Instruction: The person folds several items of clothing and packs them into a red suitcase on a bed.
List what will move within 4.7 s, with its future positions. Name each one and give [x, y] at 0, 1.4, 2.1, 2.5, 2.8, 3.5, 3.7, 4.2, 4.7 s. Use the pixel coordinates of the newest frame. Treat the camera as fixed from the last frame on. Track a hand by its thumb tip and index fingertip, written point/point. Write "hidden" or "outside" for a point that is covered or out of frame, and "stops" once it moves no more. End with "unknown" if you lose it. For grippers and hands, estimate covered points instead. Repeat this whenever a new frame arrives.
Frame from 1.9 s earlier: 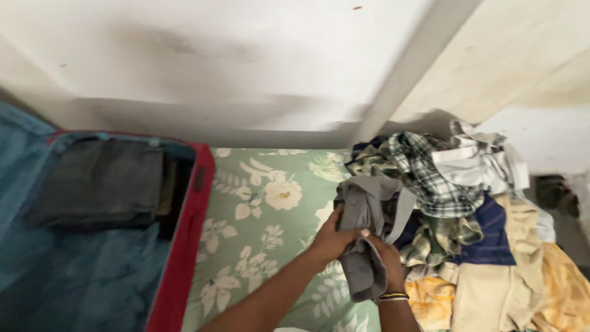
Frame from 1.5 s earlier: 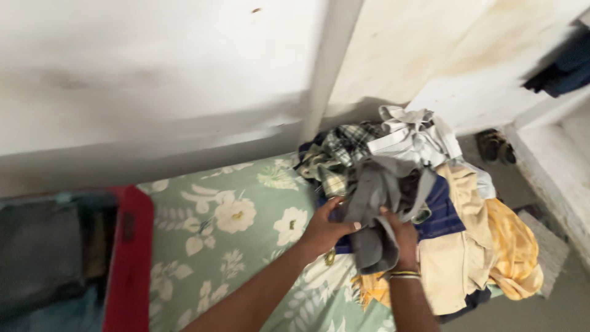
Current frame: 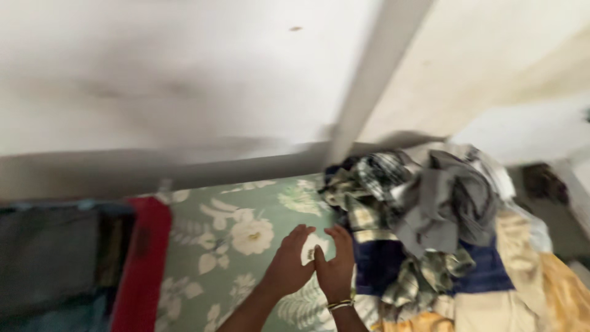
dark grey jeans: [46, 258] [46, 258] [46, 258] [46, 258] [32, 241] [21, 242] [16, 242] [6, 236] [43, 251]
left hand: [315, 262]/[312, 229] outside outside outside outside outside outside outside outside
right hand: [319, 248]/[328, 231] outside [30, 281]/[17, 264] [46, 264]/[57, 235] [35, 258]/[62, 238] [17, 251]/[32, 247] [12, 253]/[26, 250] outside [10, 273]/[20, 269]

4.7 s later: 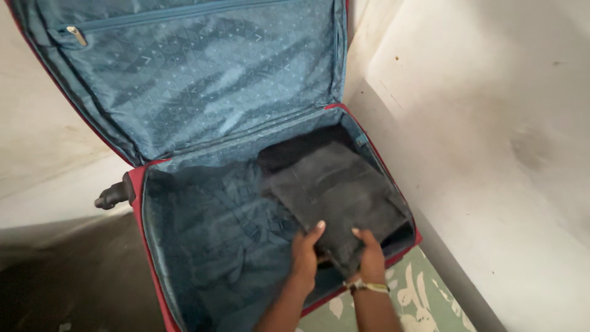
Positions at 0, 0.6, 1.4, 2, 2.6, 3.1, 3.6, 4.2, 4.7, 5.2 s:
dark grey jeans: [337, 201] [370, 273] outside outside outside outside outside outside outside outside
left hand: [319, 222]/[319, 222] [311, 243]/[280, 235] outside outside outside outside outside outside outside outside
right hand: [357, 229]/[349, 223] [395, 318]/[380, 302] outside outside outside outside outside outside outside outside

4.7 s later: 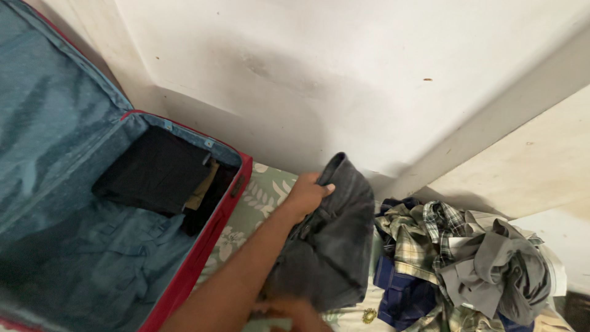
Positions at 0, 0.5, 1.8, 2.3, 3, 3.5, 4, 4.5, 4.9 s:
dark grey jeans: [327, 242] [328, 248] [325, 251] [317, 258] [316, 244] [308, 245] [306, 247] stops
left hand: [334, 186]/[336, 187] [345, 207]/[352, 198] [305, 227]/[301, 228] [299, 235]/[297, 237] [300, 247]/[304, 250] [298, 252]/[303, 254] [299, 257]/[303, 261] [299, 260]/[299, 253] [303, 263]/[302, 258]
right hand: [273, 319]/[262, 296] [357, 225]/[367, 208] [369, 221]/[366, 211] [356, 216]/[378, 203] [304, 256]/[310, 250] [303, 258]/[308, 257] [307, 263]/[311, 260] [309, 259]/[312, 257] [311, 257]/[312, 256]

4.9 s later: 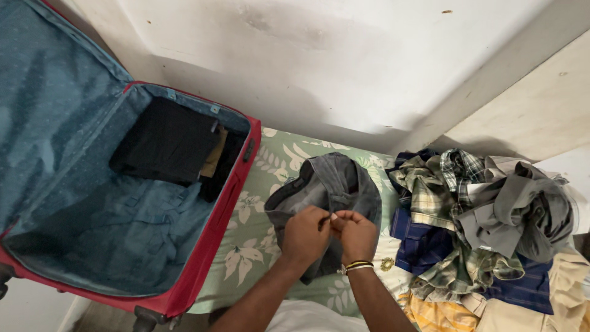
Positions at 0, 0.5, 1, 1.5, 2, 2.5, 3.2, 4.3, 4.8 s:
dark grey jeans: [326, 207] [328, 206] [326, 207] [327, 211] [338, 219] [346, 203] [333, 212] [333, 212] [323, 215]
left hand: [329, 220]/[327, 216] [330, 221]/[332, 215] [327, 212]/[325, 208] [335, 207]/[331, 206] [319, 191]/[318, 186] [334, 162]/[309, 125] [320, 154]/[332, 139] [328, 155]/[316, 149] [306, 161]/[326, 174]
right hand: [334, 215]/[336, 214] [340, 215]/[341, 212] [336, 209]/[334, 204] [330, 218]/[337, 204] [358, 202]/[364, 194] [394, 185]/[392, 165] [366, 189]/[379, 182] [360, 194]/[372, 186] [344, 192]/[352, 187]

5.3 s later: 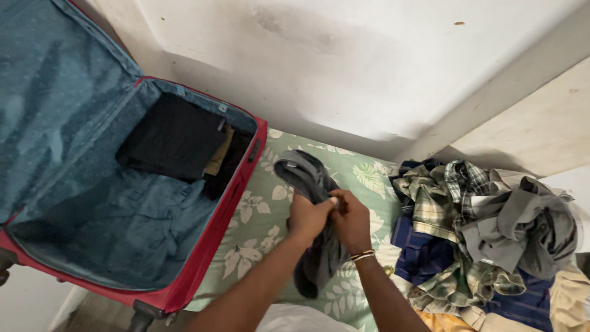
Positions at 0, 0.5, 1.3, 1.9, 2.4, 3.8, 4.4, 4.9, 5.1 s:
dark grey jeans: [318, 221] [319, 214] [327, 219] [324, 215] [333, 202] [419, 182] [395, 153] [356, 141] [353, 129]
left hand: [334, 200]/[317, 187] [323, 187]/[320, 184] [335, 210]/[324, 196] [332, 185]/[325, 178] [319, 152]/[318, 157] [403, 178]/[402, 111] [384, 85]/[386, 85] [312, 48]/[305, 37] [282, 38]/[261, 52]
right hand: [333, 210]/[334, 196] [334, 208]/[346, 191] [352, 205]/[362, 201] [362, 196]/[368, 193] [366, 223]/[371, 210] [479, 72]/[434, 85] [404, 167]/[405, 152] [441, 164]/[437, 184] [511, 138]/[501, 146]

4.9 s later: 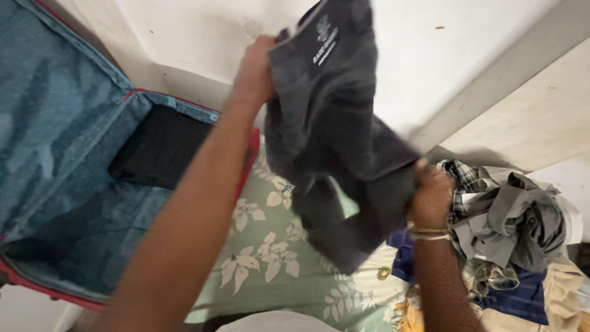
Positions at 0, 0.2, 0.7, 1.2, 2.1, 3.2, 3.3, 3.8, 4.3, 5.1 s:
dark grey jeans: [339, 143] [335, 130] [319, 156] [366, 144] [430, 101] [414, 218] [429, 222] [583, 248] [537, 217] [516, 220]
left hand: [290, 55]/[283, 44] [261, 46]/[242, 60] [347, 14]/[347, 23] [403, 50]/[392, 30] [375, 147]/[378, 128] [461, 157]/[474, 149] [456, 156]/[455, 143] [455, 211]/[442, 193] [504, 252]/[518, 211] [339, 181]/[337, 153]
right hand: [423, 162]/[420, 181] [485, 134]/[476, 141] [384, 165]/[416, 136] [392, 176]/[390, 166] [544, 101]/[530, 108] [401, 224]/[411, 199] [418, 232]/[420, 216] outside [526, 235]/[575, 237] [347, 167]/[359, 150]

